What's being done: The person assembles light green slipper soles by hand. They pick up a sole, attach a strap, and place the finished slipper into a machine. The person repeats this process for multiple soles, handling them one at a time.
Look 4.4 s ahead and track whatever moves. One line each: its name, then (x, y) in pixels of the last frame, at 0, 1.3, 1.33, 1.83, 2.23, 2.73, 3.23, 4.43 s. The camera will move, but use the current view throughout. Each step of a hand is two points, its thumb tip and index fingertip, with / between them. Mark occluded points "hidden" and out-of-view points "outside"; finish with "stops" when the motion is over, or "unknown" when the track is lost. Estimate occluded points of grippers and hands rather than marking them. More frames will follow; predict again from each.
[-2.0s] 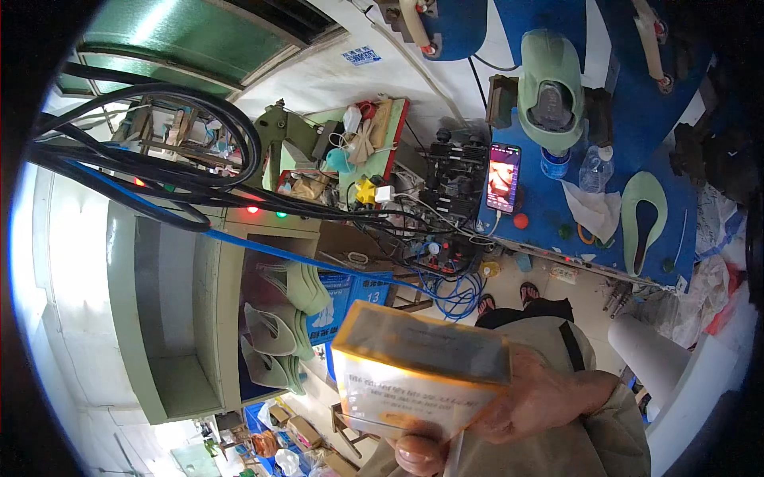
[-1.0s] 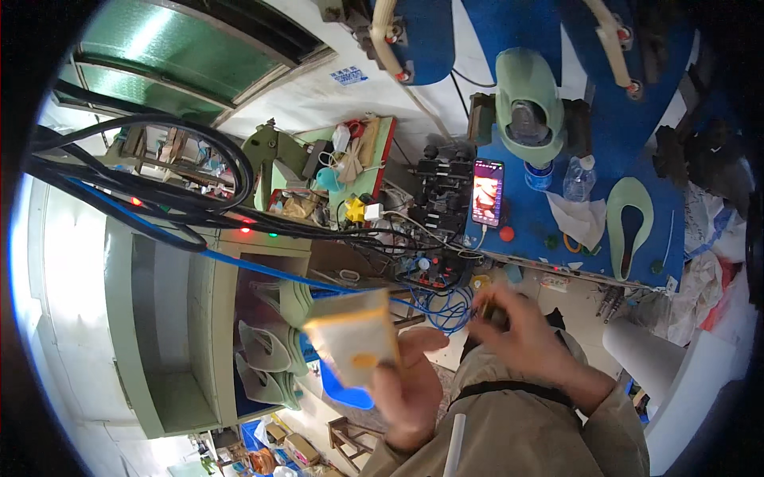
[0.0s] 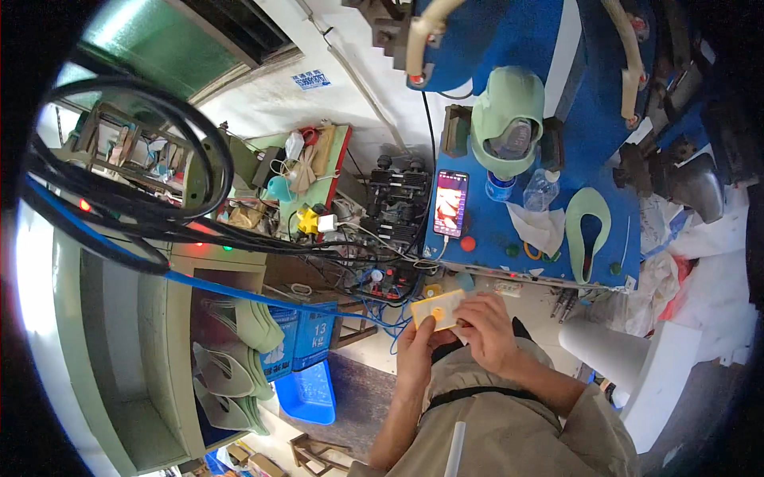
yellow cigarette pack: (438, 311) (385, 440) (385, 442) (371, 416) (397, 341) (441, 332) (425, 335) (428, 358)
left hand: (429, 319)/(437, 312) outside/(354, 445) outside/(354, 446) (351, 467)/(338, 415) (391, 355)/(381, 336) (430, 333)/(423, 307) (415, 337)/(410, 313) (412, 353)/(422, 342)
right hand: (459, 329)/(459, 313) (440, 456)/(408, 415) (441, 456)/(407, 416) (442, 382)/(433, 375) (483, 238)/(487, 227) (446, 251)/(455, 234) (450, 251)/(463, 238) (445, 246)/(456, 236)

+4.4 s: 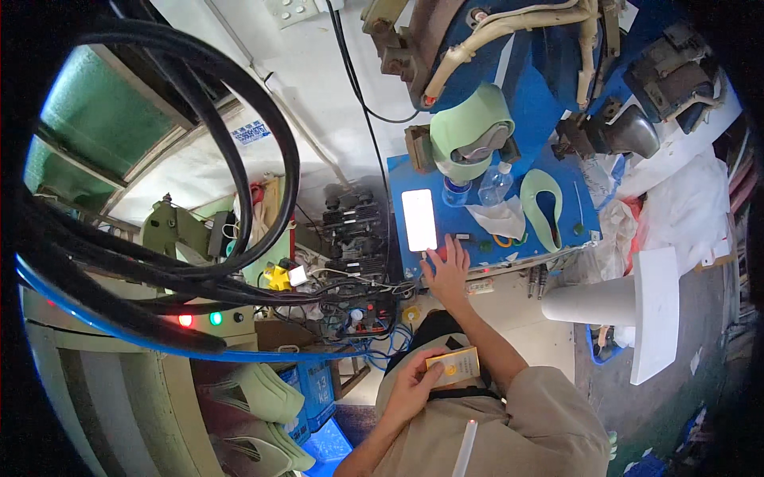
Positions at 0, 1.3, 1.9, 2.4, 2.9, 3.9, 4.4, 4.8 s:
yellow cigarette pack: (454, 366) (479, 248) (475, 226) (468, 225) stops
light green shoe upper: (470, 128) (470, 128) (470, 128) (469, 134) (483, 164) (454, 366) (536, 329) (568, 303)
left hand: (441, 366)/(444, 354) (444, 300)/(443, 294) (458, 281)/(449, 265) (456, 199)/(455, 188) (444, 247)/(446, 233) (451, 360)/(451, 350) (504, 384)/(506, 373) (514, 308)/(518, 313)
right hand: (424, 263)/(431, 251) (476, 269)/(489, 244) (482, 233)/(487, 219) (541, 270)/(542, 257) (582, 192)/(544, 170) (474, 352)/(465, 353) (507, 288)/(492, 290) (531, 283)/(518, 283)

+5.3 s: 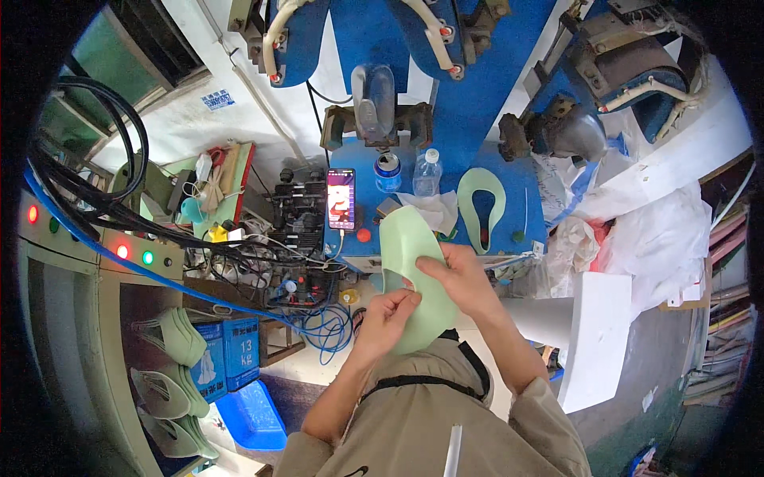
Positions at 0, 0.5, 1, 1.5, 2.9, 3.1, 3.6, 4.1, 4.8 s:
light green shoe upper: (417, 280) (416, 281) (408, 266) (422, 267) (441, 284) (436, 287) (413, 276) (401, 278) (378, 304)
left hand: (417, 297)/(423, 307) (418, 296)/(423, 308) (411, 280)/(417, 293) (422, 294)/(427, 298) (423, 295)/(427, 291) (421, 297)/(425, 297) (418, 305)/(421, 308) (408, 309)/(411, 307) (376, 295)/(382, 297)
right hand: (420, 264)/(412, 262) (418, 263)/(415, 266) (411, 261)/(408, 256) (422, 252)/(418, 251) (454, 248)/(440, 247) (449, 243)/(442, 242) (433, 273)/(423, 285) (426, 283)/(415, 289) (399, 320)/(397, 320)

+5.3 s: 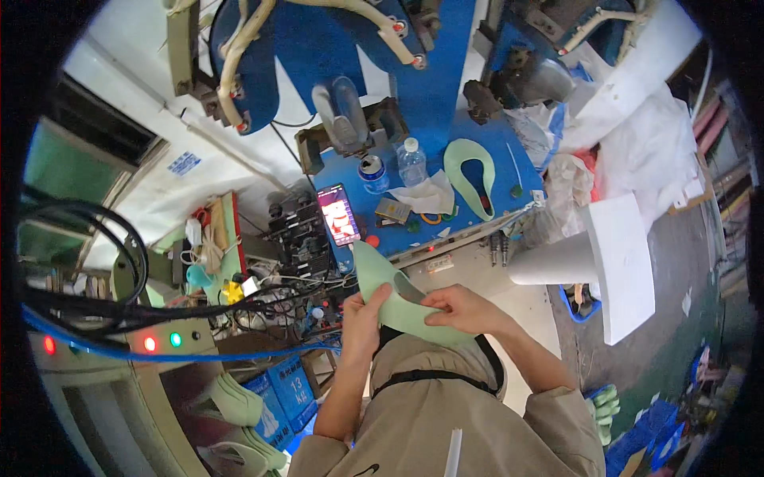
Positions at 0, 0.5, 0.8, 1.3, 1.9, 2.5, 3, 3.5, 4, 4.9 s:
light green shoe upper: (400, 301) (456, 280) (516, 218) (506, 160) stops
left hand: (381, 286)/(390, 287) (447, 255)/(450, 255) (498, 193)/(500, 192) (484, 140)/(481, 133) (487, 152)/(471, 135) (435, 266)/(434, 261) (376, 379)/(375, 370) (337, 419)/(332, 410) (276, 440)/(268, 438) (285, 449)/(280, 438)
right hand: (427, 322)/(422, 312) (463, 344)/(471, 317) (503, 285)/(519, 259) (496, 204)/(507, 187) (520, 200)/(527, 197) (516, 232)/(518, 228) (367, 396)/(356, 389) (226, 427)/(216, 409) (210, 422)/(204, 415) (219, 444)/(209, 435)

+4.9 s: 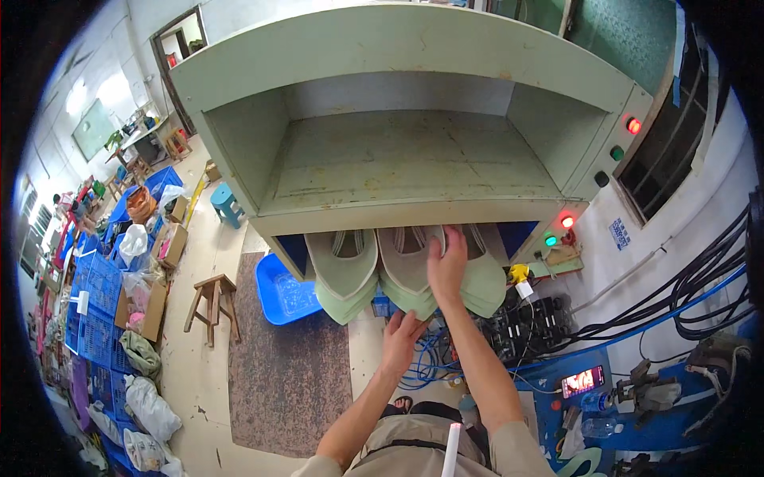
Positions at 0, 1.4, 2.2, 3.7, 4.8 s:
light green shoe upper: (344, 264) (330, 260) (469, 411) (652, 391) (651, 386)
left hand: (407, 313)/(411, 305) (347, 307)/(351, 303) (393, 439)/(399, 433) (610, 389)/(615, 388) (611, 387)/(614, 386)
right hand: (431, 238)/(440, 227) (359, 255)/(364, 266) (501, 418)/(529, 389) (665, 394)/(673, 402) (663, 400)/(673, 400)

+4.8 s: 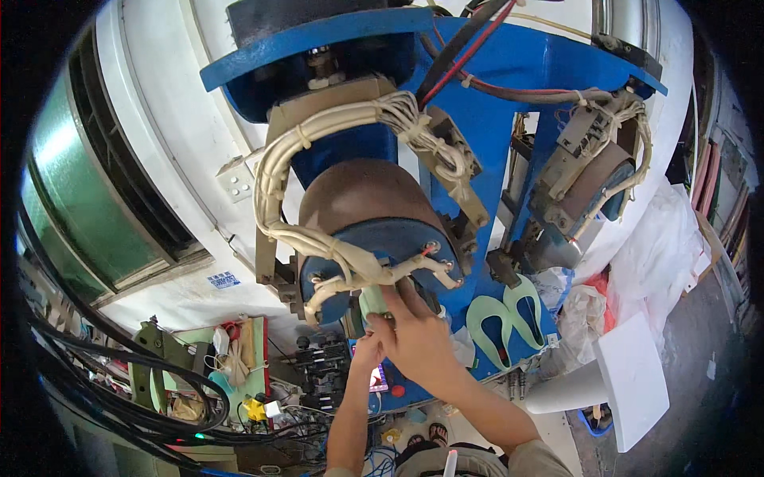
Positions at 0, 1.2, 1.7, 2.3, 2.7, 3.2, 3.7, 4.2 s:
light green shoe upper: (375, 304) (388, 297) (395, 292) (392, 292) (388, 293) hidden hidden hidden
left hand: (383, 328)/(385, 318) (376, 329)/(381, 320) (378, 328)/(383, 317) (376, 329)/(386, 316) (375, 324)/(385, 314) (377, 333)/(382, 327) (378, 317)/(390, 311) (389, 393)/(405, 387)
right hand: (385, 317)/(393, 288) (418, 316)/(416, 299) (413, 322)/(412, 311) (422, 312)/(418, 307) (420, 310)/(417, 304) (420, 316)/(414, 308) (417, 315)/(413, 301) (422, 345)/(417, 340)

